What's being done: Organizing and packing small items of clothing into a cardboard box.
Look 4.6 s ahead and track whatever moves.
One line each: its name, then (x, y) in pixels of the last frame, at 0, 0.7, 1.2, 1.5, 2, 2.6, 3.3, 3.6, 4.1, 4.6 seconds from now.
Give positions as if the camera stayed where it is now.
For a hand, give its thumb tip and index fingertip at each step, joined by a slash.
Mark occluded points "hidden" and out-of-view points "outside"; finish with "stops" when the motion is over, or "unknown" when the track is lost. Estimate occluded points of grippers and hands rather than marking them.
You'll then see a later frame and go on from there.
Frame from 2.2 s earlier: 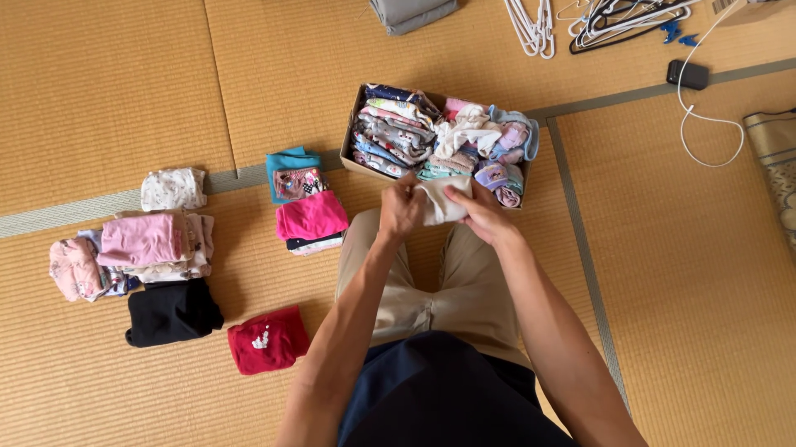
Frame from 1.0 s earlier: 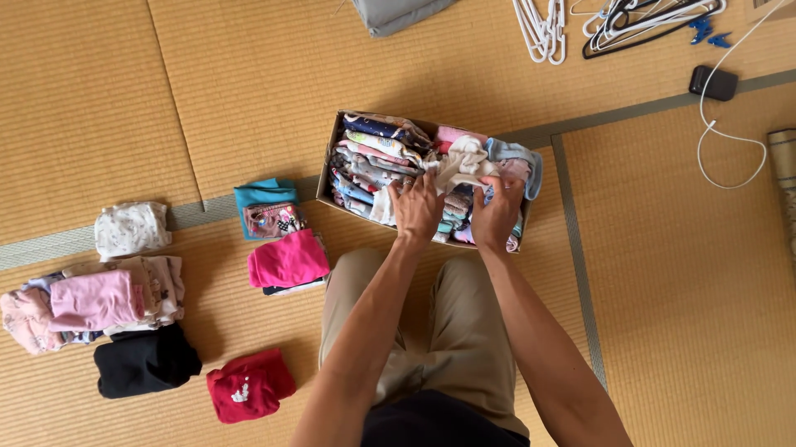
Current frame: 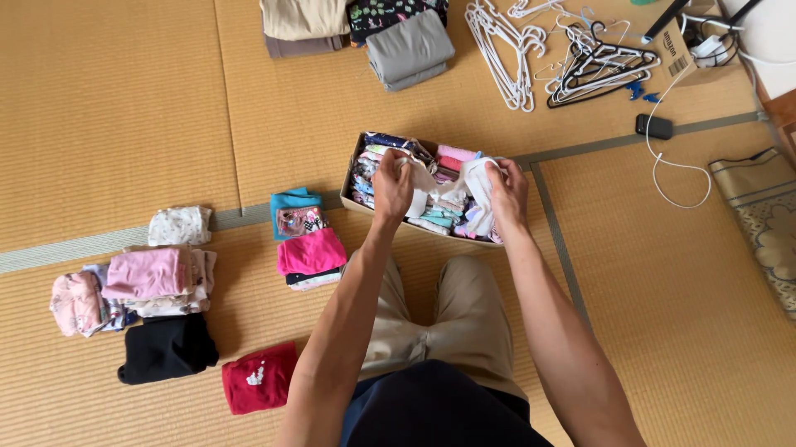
long white frilly socks: (448, 185) (433, 204) (419, 198) (412, 197) (409, 198) (412, 216) (414, 196) (420, 197) (422, 199) (428, 191)
left hand: (406, 162)/(403, 161) (429, 190)/(426, 192) (414, 175)/(415, 179) (401, 162)/(391, 168) (372, 133)/(381, 165) (403, 181)/(416, 188) (382, 173)/(378, 168) (391, 174)/(386, 164) (421, 188)/(418, 180) (423, 193)/(424, 178)
right hand: (489, 164)/(487, 164) (471, 182)/(486, 161) (422, 213)/(427, 167) (439, 188)/(443, 182) (410, 227)/(419, 193) (421, 211)/(415, 201) (456, 180)/(453, 169) (455, 182)/(448, 177) (438, 183)/(429, 176) (439, 180)/(435, 174)

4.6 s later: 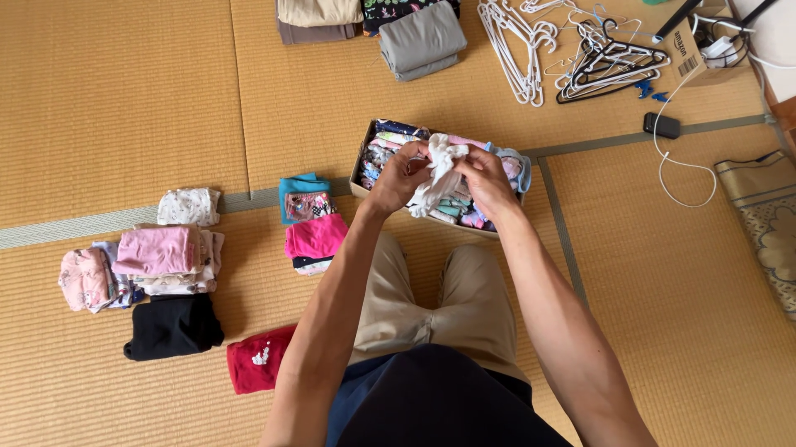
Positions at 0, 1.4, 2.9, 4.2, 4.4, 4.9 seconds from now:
long white frilly socks: (437, 176) (461, 171) (494, 182) (464, 167) (468, 165) (471, 171)
left hand: (434, 173)/(436, 158) (437, 208)/(430, 218) (473, 220)/(468, 209) (449, 175)/(437, 180) (454, 177)/(440, 178) (438, 181)/(440, 186)
right hand: (451, 161)/(447, 155) (496, 133)/(501, 117) (507, 148)/(506, 137) (458, 171)/(455, 154) (464, 165)/(464, 155) (482, 144)/(477, 134)

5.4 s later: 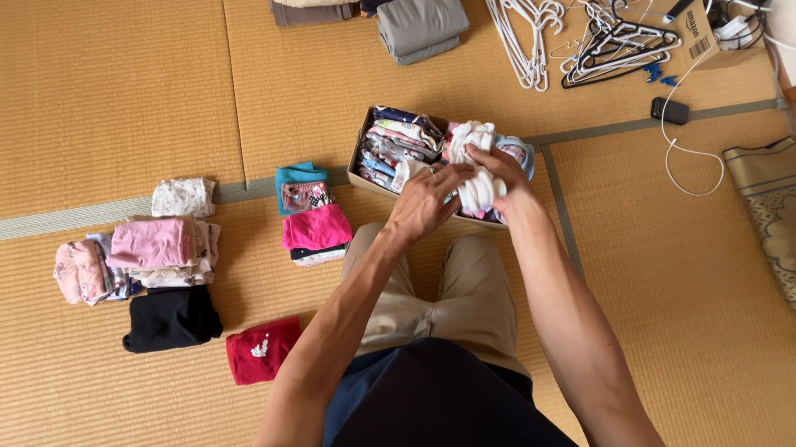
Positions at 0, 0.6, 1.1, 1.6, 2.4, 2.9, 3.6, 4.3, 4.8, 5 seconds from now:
folded cream-white socks: (408, 174) (408, 174) (408, 174) (408, 174) (408, 174) (408, 174) (408, 174) (408, 174) (428, 179) (427, 182)
long white frilly socks: (476, 170) (450, 163) (447, 163) (442, 172) (433, 184) (440, 175) (432, 175) (452, 193) (463, 174) (455, 165)
left hand: (456, 199)/(475, 175) (443, 179)/(436, 173) (438, 182)/(422, 173) (435, 187)/(431, 162) (421, 168)/(423, 165) (414, 170)/(413, 167) (418, 168)/(419, 169) (449, 214)/(437, 194) (427, 197)/(403, 180) (423, 198)/(405, 185)
right hand: (469, 148)/(459, 152) (464, 156)/(450, 151) (447, 185)/(449, 144) (451, 189)/(453, 159) (452, 197)/(440, 174) (442, 192)/(456, 168) (435, 198)/(440, 183) (448, 212)/(465, 192) (470, 186)/(477, 181) (463, 181)/(471, 181)

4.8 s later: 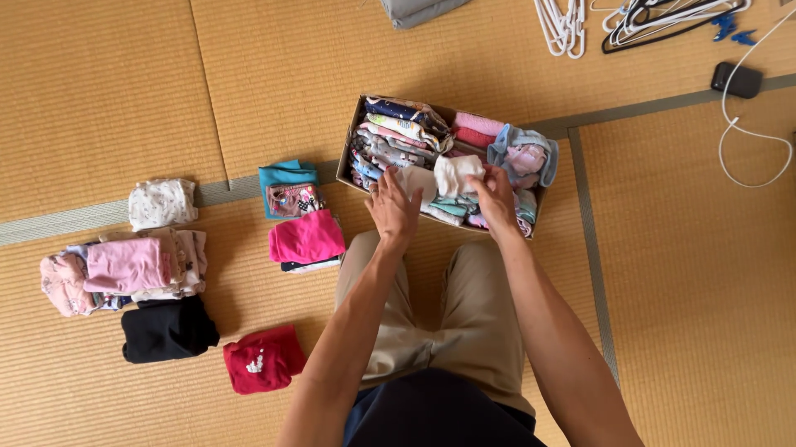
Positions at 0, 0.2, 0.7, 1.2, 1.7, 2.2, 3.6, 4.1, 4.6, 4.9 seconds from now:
long white frilly socks: (459, 175) (449, 164) (430, 161) (439, 150) (440, 141) stops
left hand: (421, 188)/(394, 168) (417, 189)/(397, 173) (406, 184)/(398, 170) (417, 125)/(424, 92) (427, 137)/(426, 118) (409, 108)/(414, 97) (427, 147)/(420, 129) (425, 150)/(413, 131) (407, 108)/(406, 102) (423, 150)/(409, 131)
right hand: (470, 175)/(479, 166) (463, 169)/(472, 165) (438, 174)/(446, 169) (451, 157)/(454, 137) (441, 144)/(451, 130) (449, 149)/(442, 127) (439, 158)/(438, 160) (436, 165)/(432, 162) (432, 115)/(431, 102) (430, 143)/(428, 131)

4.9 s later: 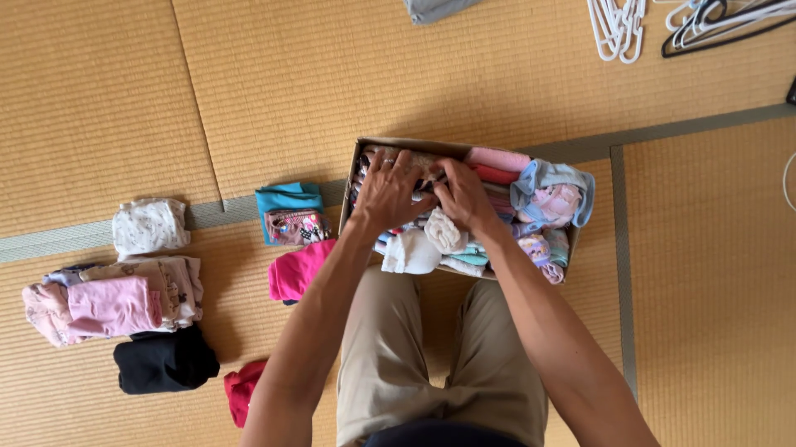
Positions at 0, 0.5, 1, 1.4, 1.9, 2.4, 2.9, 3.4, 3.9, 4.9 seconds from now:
long white frilly socks: (444, 231) (444, 231) (453, 223) (458, 218) (444, 217) (431, 216) stops
light blue cloth: (552, 192) (552, 192) (537, 191) (509, 159) (462, 187) (451, 176) (456, 195) stops
pale pink patterned socks: (556, 202) (556, 202) (560, 192) (552, 178) (493, 210) (570, 190) (570, 193) (559, 193) (546, 201) (545, 198)
left hand: (430, 192)/(415, 168) (473, 188)/(456, 169) (473, 229)/(480, 212) (445, 203)/(448, 190) (459, 191)/(468, 182) (505, 198)/(490, 176) (531, 212)/(528, 189) (543, 256)/(543, 206) (535, 248)/(531, 191) (439, 204)/(431, 199)
right hand: (437, 183)/(436, 168) (493, 187)/(496, 167) (545, 204)/(563, 176) (533, 181)/(551, 157) (480, 224)/(479, 191) (570, 188)/(581, 171) (568, 210)/(566, 191) (561, 211)/(554, 196) (549, 219)/(547, 202) (474, 230)/(483, 223)

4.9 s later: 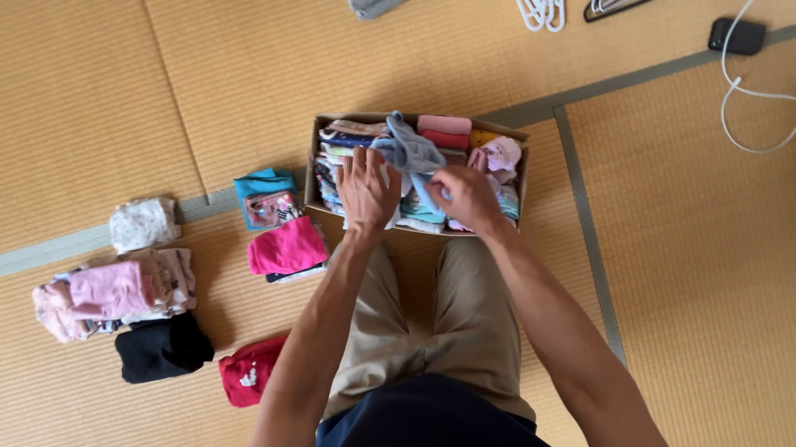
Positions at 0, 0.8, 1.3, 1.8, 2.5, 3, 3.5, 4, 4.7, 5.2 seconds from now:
folded cream-white socks: (389, 215) (400, 216) (478, 227) (479, 229) (473, 165) (489, 139) (511, 153) (506, 154) (494, 155) (494, 155)
long white frilly socks: (387, 181) (430, 187) (498, 211) (494, 215) (506, 176) (514, 182) (505, 194) (522, 204) (517, 176) (516, 170)
light blue cloth: (410, 154) (410, 154) (410, 154) (410, 154) (410, 154) (410, 154) (410, 154) (410, 154) (410, 154) (430, 186)
left hand: (389, 164)/(381, 160) (411, 224)/(392, 191) (466, 220)/(477, 202) (469, 216)/(478, 197) (461, 148)/(470, 130) (485, 143)/(477, 108) (492, 153)/(497, 142) (489, 152)/(488, 146) (494, 200)/(500, 184) (451, 198)/(444, 172)
right hand: (429, 190)/(436, 183) (423, 211)/(440, 181) (486, 225)/(514, 208) (485, 227)/(508, 203) (504, 175)/(516, 154) (496, 186)/(511, 175) (489, 197)/(501, 185) (500, 189)/(509, 185) (517, 186)/(526, 162) (503, 174)/(525, 147)

